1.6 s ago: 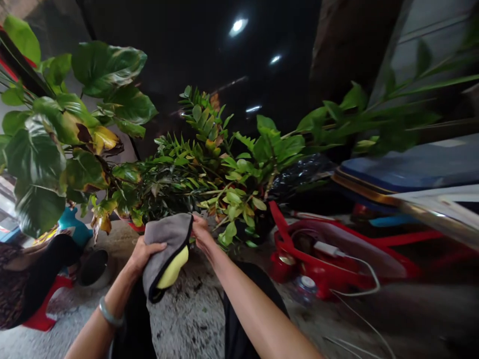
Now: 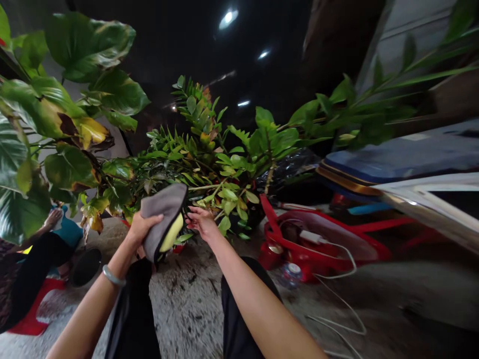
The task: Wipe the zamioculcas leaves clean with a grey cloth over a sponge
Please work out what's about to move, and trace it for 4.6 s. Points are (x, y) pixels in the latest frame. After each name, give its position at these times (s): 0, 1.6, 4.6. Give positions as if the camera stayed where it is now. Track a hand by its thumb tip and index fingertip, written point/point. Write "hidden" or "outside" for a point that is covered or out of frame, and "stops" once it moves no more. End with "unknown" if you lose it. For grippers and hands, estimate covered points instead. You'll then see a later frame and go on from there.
grey and yellow cloth: (164, 220) hidden (122, 209)

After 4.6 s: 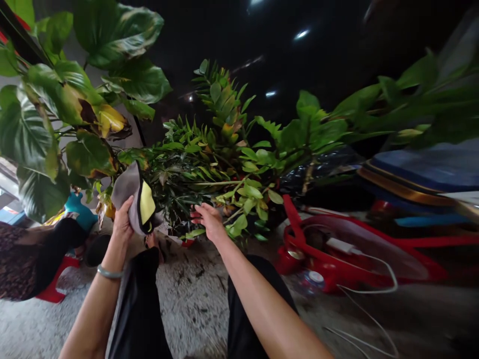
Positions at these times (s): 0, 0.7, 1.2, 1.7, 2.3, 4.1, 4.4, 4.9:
grey and yellow cloth: (135, 198) (164, 198) (160, 176) (152, 189) (158, 194) (138, 202) (170, 242) (177, 227)
left hand: (136, 198)/(135, 199) (164, 201)/(159, 196) (160, 185)/(155, 182) (151, 188)/(149, 185) (157, 195)/(154, 189) (141, 203)/(139, 201) (167, 238)/(166, 231) (178, 224)/(173, 216)

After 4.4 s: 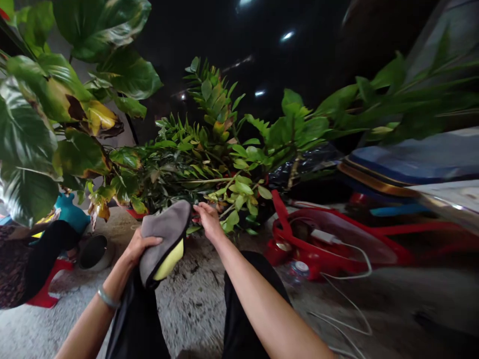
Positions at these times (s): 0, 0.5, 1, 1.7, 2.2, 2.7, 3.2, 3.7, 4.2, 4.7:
grey and yellow cloth: (165, 240) (171, 226) (170, 222) (165, 240) (165, 239) (164, 226) (153, 212) (140, 206) (129, 190) (125, 196)
left hand: (161, 236)/(160, 229) (172, 222)/(167, 214) (172, 216)/(168, 209) (164, 235)/(163, 224) (167, 233)/(166, 225) (164, 223)/(160, 218) (153, 212)/(148, 209) (140, 207)/(135, 206) (131, 198)/(125, 193) (127, 196)/(123, 191)

